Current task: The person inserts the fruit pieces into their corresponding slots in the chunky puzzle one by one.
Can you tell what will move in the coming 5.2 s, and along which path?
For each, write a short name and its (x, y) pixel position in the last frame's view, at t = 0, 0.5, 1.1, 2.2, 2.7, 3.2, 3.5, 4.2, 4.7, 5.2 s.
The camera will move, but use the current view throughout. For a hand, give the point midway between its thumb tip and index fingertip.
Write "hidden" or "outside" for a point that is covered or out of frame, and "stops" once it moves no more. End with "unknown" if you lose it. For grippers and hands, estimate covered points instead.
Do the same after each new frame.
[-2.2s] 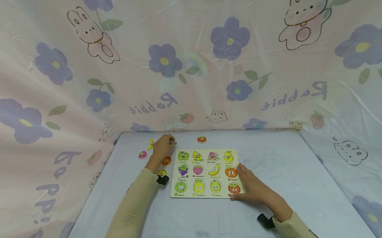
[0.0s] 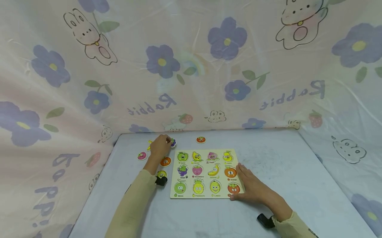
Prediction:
purple grape puzzle piece: (173, 143) (173, 147) (177, 155) (182, 170) stops
left hand: (173, 143) (174, 147) (177, 155) (183, 169) (184, 171) (185, 171) (185, 171) (184, 172) (173, 166) (158, 158)

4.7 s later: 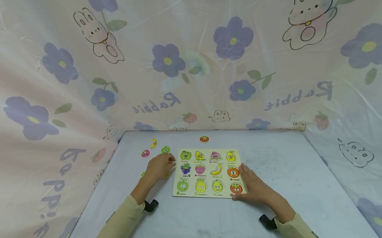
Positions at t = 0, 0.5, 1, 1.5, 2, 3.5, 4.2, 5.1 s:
pink strawberry puzzle piece: (146, 153) (146, 153) (146, 153) (146, 153) (146, 153) (161, 151) (172, 153) (188, 162)
left hand: (176, 164) (162, 156) (149, 152) (146, 153) (145, 155) (163, 152) (174, 153) (191, 163)

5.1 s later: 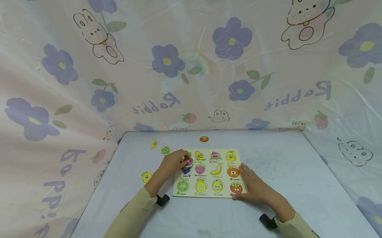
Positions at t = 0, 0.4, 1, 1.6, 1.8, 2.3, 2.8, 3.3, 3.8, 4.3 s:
pink strawberry puzzle piece: (188, 162) (195, 165) (200, 169) stops
left hand: (191, 163) (198, 166) (203, 169) (204, 169) (204, 169) (204, 170) (198, 165) (187, 156) (175, 148) (165, 141)

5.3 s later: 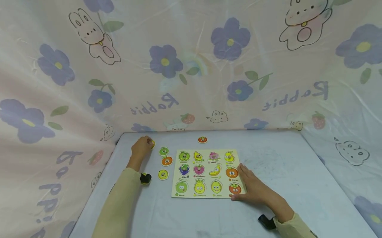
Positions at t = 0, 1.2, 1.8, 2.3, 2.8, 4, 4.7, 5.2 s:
yellow banana puzzle piece: (152, 143) (153, 144) (161, 143) (174, 144) (188, 148) (208, 161) (217, 168) (217, 170)
left hand: (153, 144) (154, 145) (163, 144) (175, 145) (189, 150) (210, 164) (217, 170) (219, 172)

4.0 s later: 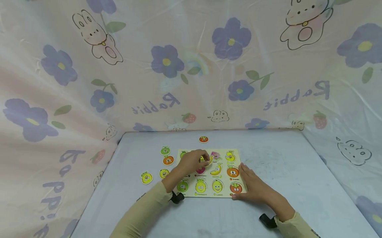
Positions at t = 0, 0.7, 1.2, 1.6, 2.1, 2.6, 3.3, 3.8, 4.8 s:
yellow banana puzzle piece: (209, 161) (218, 168) stops
left hand: (211, 164) (218, 170) (220, 171) (221, 172) (221, 172) (221, 172) (208, 166) (194, 162) (172, 160)

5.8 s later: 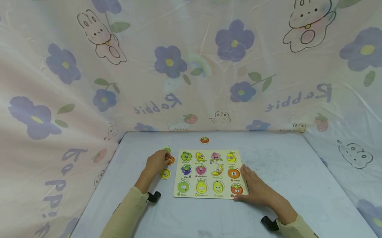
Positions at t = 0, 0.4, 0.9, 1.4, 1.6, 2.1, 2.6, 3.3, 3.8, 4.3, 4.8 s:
round orange fruit puzzle piece: (170, 160) (170, 160) (171, 159) (176, 157) (180, 158) (188, 158) (196, 160) (207, 162) (215, 164) (222, 166) (230, 169)
left hand: (172, 161) (171, 161) (172, 159) (178, 158) (181, 158) (189, 159) (197, 160) (209, 163) (217, 165) (224, 167) (232, 170)

